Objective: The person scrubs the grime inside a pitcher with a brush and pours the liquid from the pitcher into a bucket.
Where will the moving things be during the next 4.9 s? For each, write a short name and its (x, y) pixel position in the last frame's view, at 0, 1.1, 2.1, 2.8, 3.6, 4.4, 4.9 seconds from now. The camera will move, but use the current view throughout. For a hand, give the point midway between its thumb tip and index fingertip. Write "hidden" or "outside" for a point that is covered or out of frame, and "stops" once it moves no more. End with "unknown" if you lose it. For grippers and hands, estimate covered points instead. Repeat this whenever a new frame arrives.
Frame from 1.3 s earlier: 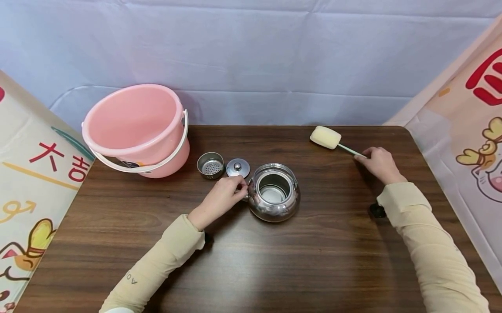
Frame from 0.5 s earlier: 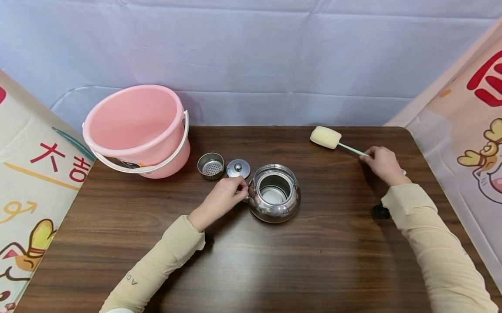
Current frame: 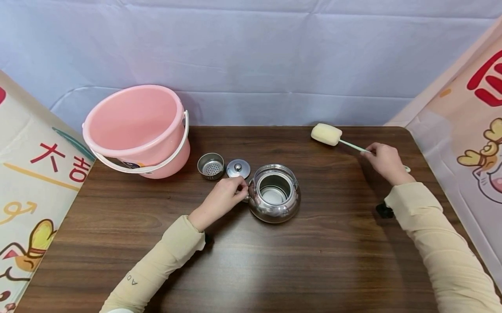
sponge brush with green handle: (351, 146) (346, 144) (337, 148) (338, 149) (330, 158) (324, 164) (319, 168)
right hand: (369, 152) (365, 149) (356, 152) (357, 151) (350, 156) (341, 162) (336, 164)

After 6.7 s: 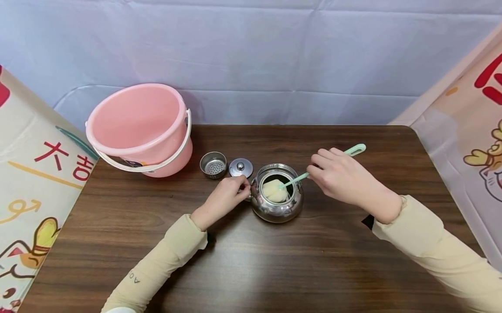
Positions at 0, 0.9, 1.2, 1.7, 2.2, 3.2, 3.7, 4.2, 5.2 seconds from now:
right hand: (317, 174) (314, 167) (317, 167) (319, 168) (321, 167) (310, 161) (307, 161) (308, 162) (308, 167)

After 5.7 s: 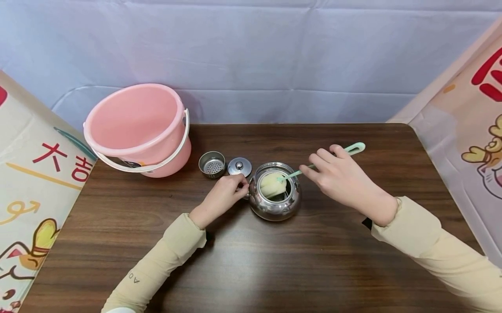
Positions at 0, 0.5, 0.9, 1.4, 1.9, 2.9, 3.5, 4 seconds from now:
sponge brush with green handle: (299, 172) (299, 176) (300, 178) (298, 180) (292, 180) (301, 176) (303, 181) (301, 184)
right hand: (313, 166) (313, 170) (314, 172) (313, 175) (309, 173) (317, 171) (319, 176) (318, 178)

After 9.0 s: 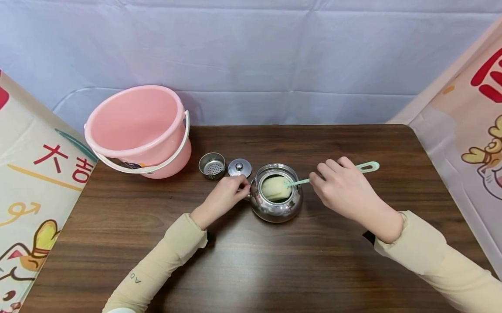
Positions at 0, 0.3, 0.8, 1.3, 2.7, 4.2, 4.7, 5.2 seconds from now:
right hand: (322, 176) (320, 181) (310, 178) (317, 173) (315, 182) (319, 175) (320, 180) (317, 183)

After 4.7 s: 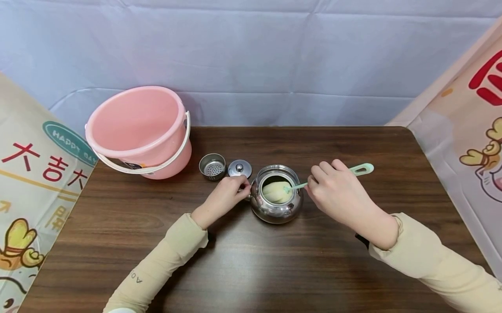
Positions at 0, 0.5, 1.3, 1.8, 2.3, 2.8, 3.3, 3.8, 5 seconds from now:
sponge brush with green handle: (305, 185) (299, 187) (295, 179) (299, 177) (306, 181) (308, 181) (317, 180) (330, 174) (360, 140)
right hand: (320, 182) (316, 184) (310, 175) (314, 174) (319, 178) (322, 177) (332, 175) (343, 169) (377, 141)

